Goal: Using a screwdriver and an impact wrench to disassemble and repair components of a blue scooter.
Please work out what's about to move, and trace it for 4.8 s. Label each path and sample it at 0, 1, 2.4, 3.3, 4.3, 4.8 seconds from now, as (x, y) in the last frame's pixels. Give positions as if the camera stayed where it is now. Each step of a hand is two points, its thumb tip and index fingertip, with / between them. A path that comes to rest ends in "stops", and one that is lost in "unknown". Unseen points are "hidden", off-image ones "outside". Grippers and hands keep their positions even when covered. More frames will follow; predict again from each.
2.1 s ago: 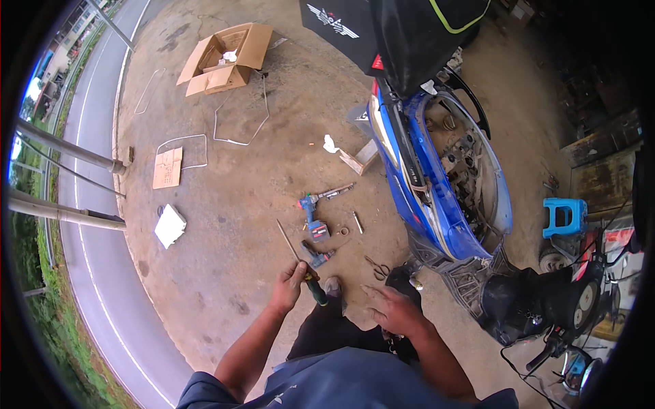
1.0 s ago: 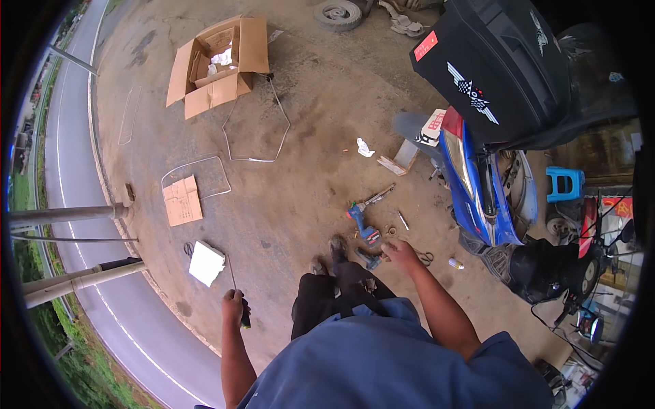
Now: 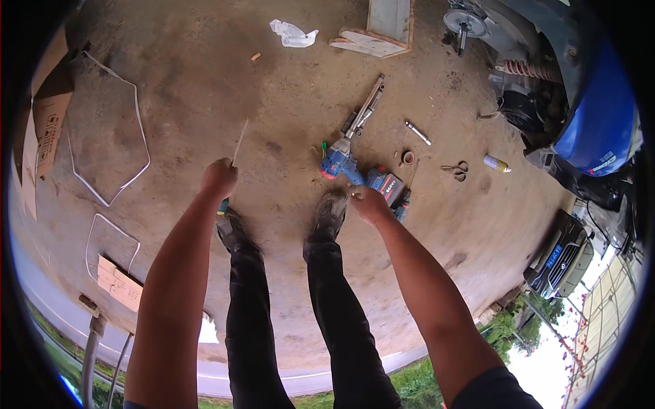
green-handled screwdriver: (231, 169) (301, 146) (301, 146) hidden hidden hidden
blue cordless impact wrench with long bar: (341, 164) (341, 166) (146, 383) hidden hidden hidden
left hand: (235, 167)/(229, 170) (348, 148)/(334, 133) outside/(120, 371) unknown
right hand: (349, 199)/(351, 192) (414, 140)/(416, 132) (208, 343)/(208, 303) unknown

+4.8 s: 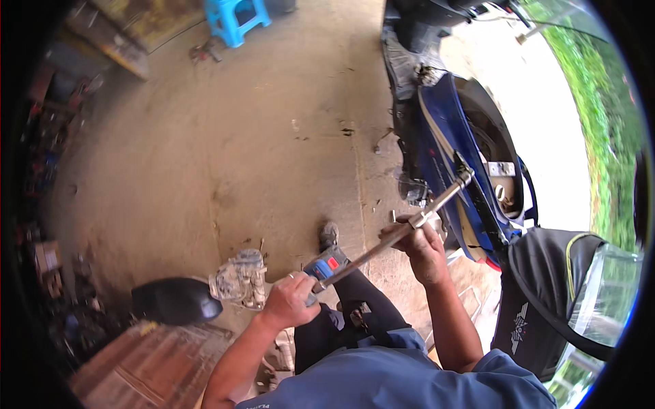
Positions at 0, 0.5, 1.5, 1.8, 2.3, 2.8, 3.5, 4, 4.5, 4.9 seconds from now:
blue cordless impact wrench with long bar: (310, 286) (290, 148) (327, 155) (340, 156) (324, 149) (335, 153) (316, 152) stops
short chrome socket extension: (443, 197) (401, 190) (386, 198) (385, 195) (381, 174) (406, 159) (397, 147) (398, 149) (401, 145) (403, 145)
left hand: (316, 300)/(313, 288) (280, 162)/(290, 152) (322, 160)/(327, 154) (327, 147)/(328, 142) (306, 151)/(313, 141) (319, 154)/(325, 153) (314, 157)/(321, 161) stops
right hand: (416, 232)/(398, 220) (364, 172)/(351, 169) (369, 179)/(359, 176) (372, 178)/(362, 175) (370, 168)/(361, 168) (382, 158)/(373, 159) (444, 167)/(445, 162) (444, 152)/(445, 148) stops

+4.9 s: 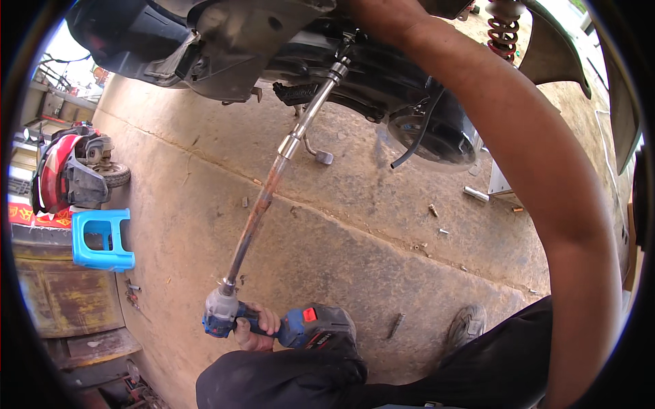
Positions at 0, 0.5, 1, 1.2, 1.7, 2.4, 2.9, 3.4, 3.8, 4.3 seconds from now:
blue cordless impact wrench with long bar: (224, 312) (216, 315) (218, 316) (219, 317) (218, 312) (208, 306) (199, 298) (192, 302) (202, 311) (198, 311)
short chrome socket extension: (317, 102) (288, 84) (287, 85) (286, 85) (293, 70) (292, 56) (288, 59) (289, 58) (295, 47) (296, 47)
right hand: outside outside (390, 31)/(388, 18) (369, 43)/(370, 37) (345, 146)/(343, 145) (329, 144)/(342, 141) (326, 144)/(341, 139) (323, 147)/(339, 140) stops

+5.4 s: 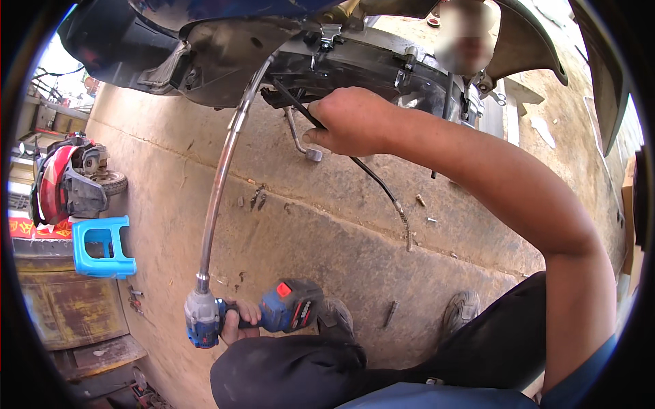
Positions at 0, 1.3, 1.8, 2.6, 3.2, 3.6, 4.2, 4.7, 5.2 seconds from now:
blue cordless impact wrench with long bar: (206, 316) (205, 305) (198, 306) (199, 313) (204, 307) (199, 299) (210, 323) (223, 309) (246, 277)
short chrome socket extension: (254, 87) (289, 53) (279, 61) (273, 60) (281, 61) (280, 61) (267, 166) (261, 196) (265, 195)
black brake cable with spring end: (357, 162) (367, 158) (368, 157) (365, 159) (372, 151) (417, 147) stops
left hand: (229, 314)/(230, 295) (235, 288)/(227, 287) (225, 292)/(220, 277) (221, 290)/(214, 290) (230, 288)/(225, 285) (226, 287)/(223, 274) (230, 328)/(234, 316) (245, 308)/(251, 304) (239, 292)/(238, 293)
right hand: (313, 139)/(332, 127) (316, 133)/(331, 127) (316, 134)/(331, 126) (313, 134)/(329, 126) (307, 131)/(335, 120) (323, 62)/(345, 58) (366, 28)/(365, 16) (347, 43)/(344, 28) (408, 164)/(413, 159)

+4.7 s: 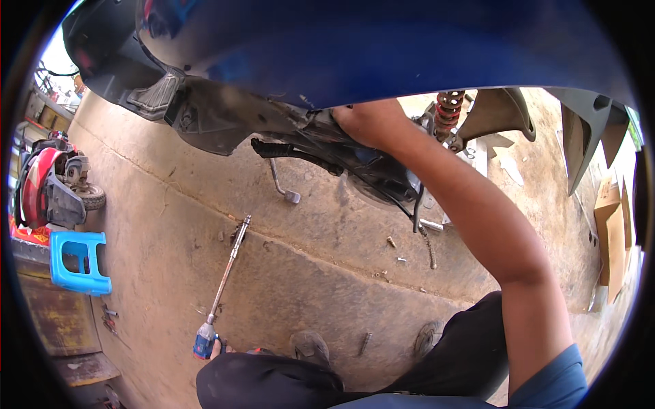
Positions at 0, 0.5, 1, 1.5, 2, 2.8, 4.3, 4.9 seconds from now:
blue cordless impact wrench with long bar: (207, 339) (227, 310) (227, 310) (227, 310) (227, 310) (227, 310) hidden hidden
left hand: (225, 338)/(231, 335) (220, 323)/(217, 324) (338, 198)/(339, 179) (306, 101)/(288, 56) (308, 98)/(294, 55) (301, 77)/(286, 53) (327, 87)/(322, 68) (259, 102)/(258, 78)
right hand: (335, 104)/(333, 87) (380, 219)/(385, 215) (400, 304)/(400, 299) (414, 310)/(411, 306) (415, 306)/(409, 300) (427, 293)/(423, 291) (519, 232)/(515, 229) (503, 156)/(499, 148)

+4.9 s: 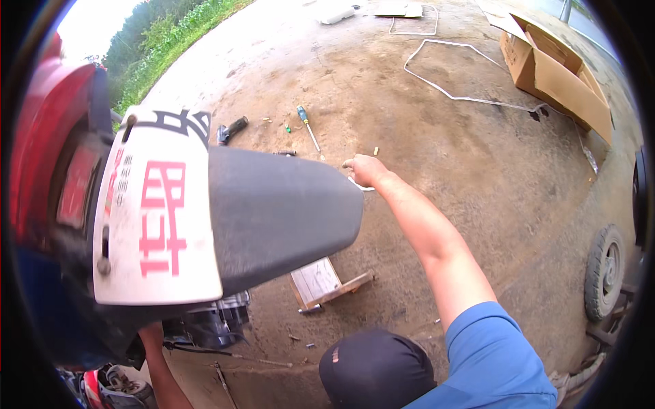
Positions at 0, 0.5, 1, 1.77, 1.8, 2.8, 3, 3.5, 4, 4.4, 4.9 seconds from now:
green-handled screwdriver: (308, 127) (311, 119) (368, 185) outside outside (146, 340) (149, 334) (149, 341) (147, 339) (148, 324) (148, 320)
left hand: (152, 315)/(142, 302) (145, 294)/(135, 281) (165, 280)/(157, 267) (158, 306)/(147, 293) (155, 304)/(148, 294) (149, 303)/(144, 290) (153, 306)/(143, 285) (157, 302)/(154, 293) (154, 306)/(147, 294) (156, 313)/(144, 298) (154, 315)/(142, 298)
right hand: (351, 174)/(343, 168) (320, 147)/(319, 145) (398, 202)/(395, 204) outside outside (151, 328)/(156, 318) (153, 325)/(158, 314) (157, 332)/(160, 317) (155, 328)/(159, 316) (152, 318)/(154, 306) (151, 315)/(157, 307)

